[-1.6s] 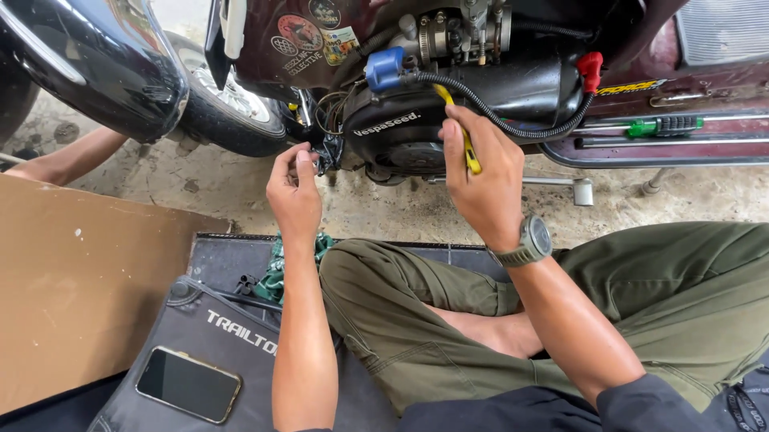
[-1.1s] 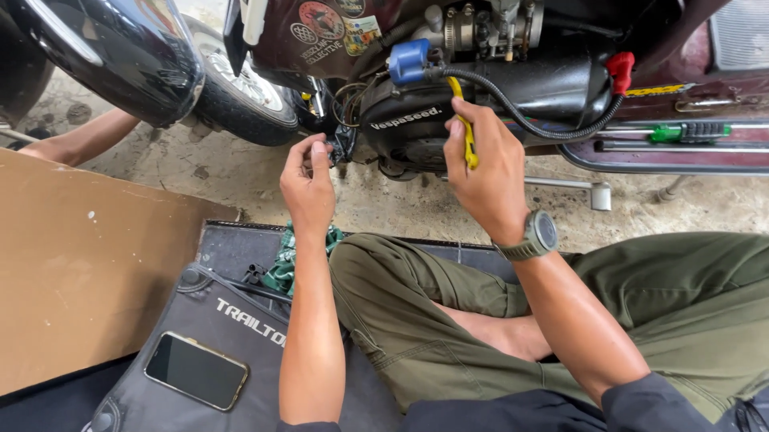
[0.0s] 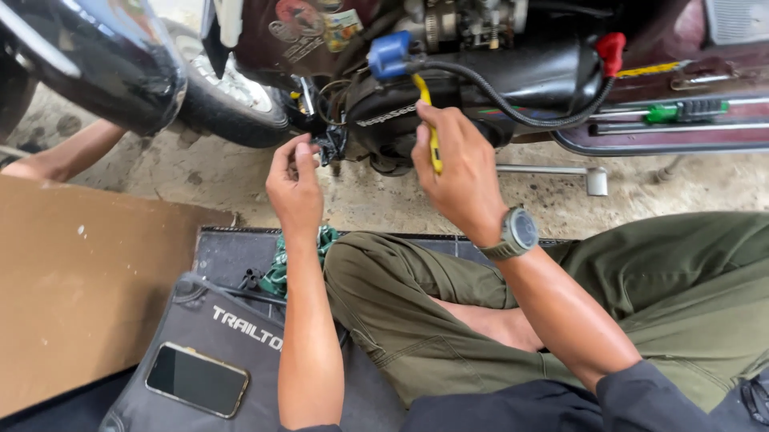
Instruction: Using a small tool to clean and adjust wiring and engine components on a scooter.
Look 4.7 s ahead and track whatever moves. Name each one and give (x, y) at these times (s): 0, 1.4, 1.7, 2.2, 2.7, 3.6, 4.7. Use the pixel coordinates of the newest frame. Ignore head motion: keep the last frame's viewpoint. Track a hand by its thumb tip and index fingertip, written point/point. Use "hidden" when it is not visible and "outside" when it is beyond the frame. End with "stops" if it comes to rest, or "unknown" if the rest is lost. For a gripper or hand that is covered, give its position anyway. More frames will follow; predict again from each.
small yellow-handled wire brush: (429, 115) (425, 118) (422, 119) (423, 115) (425, 115) (423, 124) (406, 149)
right hand: (423, 131)/(419, 112) (417, 132)/(415, 114) (415, 130)/(413, 114) (415, 127)/(416, 109) (417, 125)/(415, 109) (416, 134)/(414, 118) (406, 165)/(399, 147)

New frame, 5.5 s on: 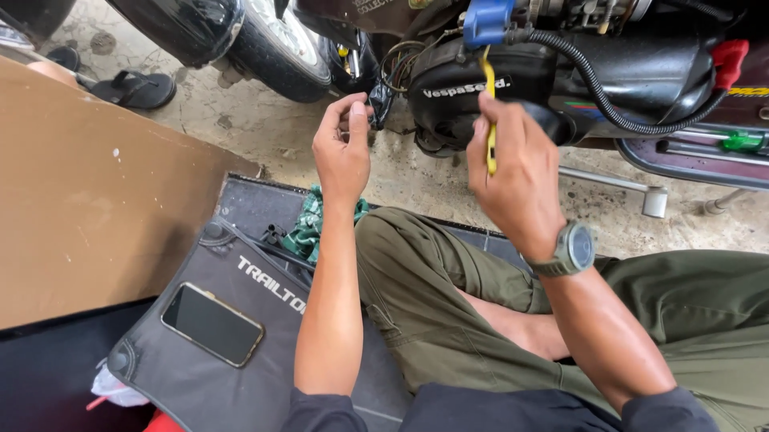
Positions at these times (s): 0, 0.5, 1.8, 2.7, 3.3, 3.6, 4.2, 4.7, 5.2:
small yellow-handled wire brush: (491, 106) (502, 139) (529, 97) (491, 92) (511, 126) (490, 105) (513, 121) (510, 111) (494, 101)
right hand: (482, 122)/(479, 105) (503, 164)/(495, 140) (543, 114)/(533, 83) (494, 104)/(493, 74) (523, 138)/(512, 106) (502, 126)/(496, 96) (517, 133)/(515, 102) (510, 131)/(514, 96) (491, 120)/(498, 85)

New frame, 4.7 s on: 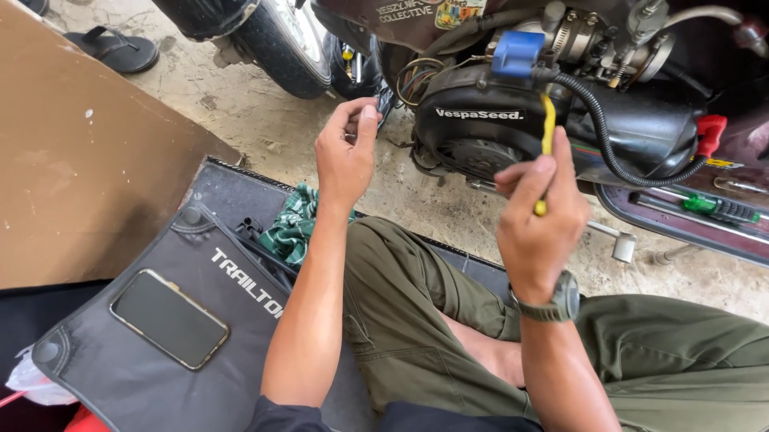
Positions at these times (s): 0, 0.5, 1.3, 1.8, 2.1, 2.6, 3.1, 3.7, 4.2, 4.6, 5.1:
small yellow-handled wire brush: (548, 138) (534, 126) (520, 126) (511, 145) (513, 146) (551, 134) (516, 124) (516, 124) (517, 132) (523, 121) (508, 143)
right hand: (547, 158)/(552, 124) (529, 144)/(538, 111) (518, 149)/(528, 114) (528, 169)/(529, 136) (520, 170)/(527, 136) (546, 151)/(549, 117) (516, 146)/(520, 113) (523, 142)/(522, 112) (525, 142)/(523, 112) (527, 132)/(524, 103) (515, 153)/(515, 123)

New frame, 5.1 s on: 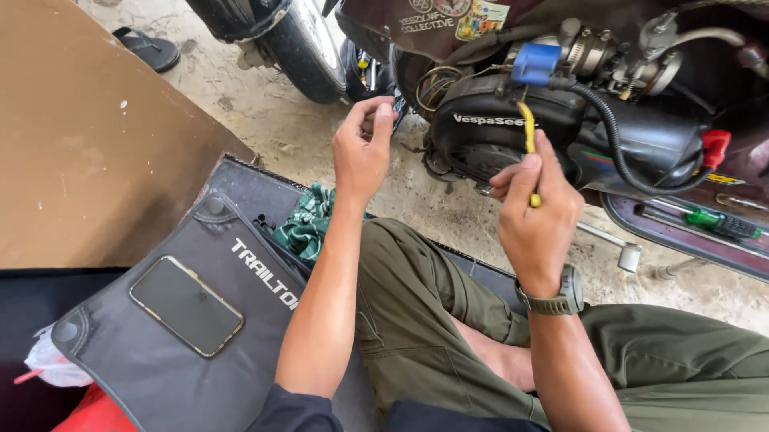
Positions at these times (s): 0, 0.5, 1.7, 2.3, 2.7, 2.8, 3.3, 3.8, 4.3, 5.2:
small yellow-handled wire brush: (531, 143) (525, 130) (557, 158) (509, 113) (490, 104) (487, 103) (474, 105) (470, 110) (471, 125) (586, 196)
left hand: (388, 109)/(395, 102) (388, 107)/(395, 99) (383, 107)/(389, 98) (377, 104)/(382, 94) (372, 103)/(379, 93) (371, 103)/(378, 93) (373, 101)/(379, 92) (367, 105)/(375, 94) (363, 116)/(371, 107) (390, 107)/(395, 97)
right hand: (539, 152)/(538, 124) (526, 148)/(526, 119) (564, 176)/(563, 146) (512, 117)/(511, 91) (496, 112)/(491, 88) (497, 109)/(490, 84) (487, 109)/(478, 87) (477, 112)/(471, 91) (475, 134)/(467, 110) (597, 221)/(582, 190)

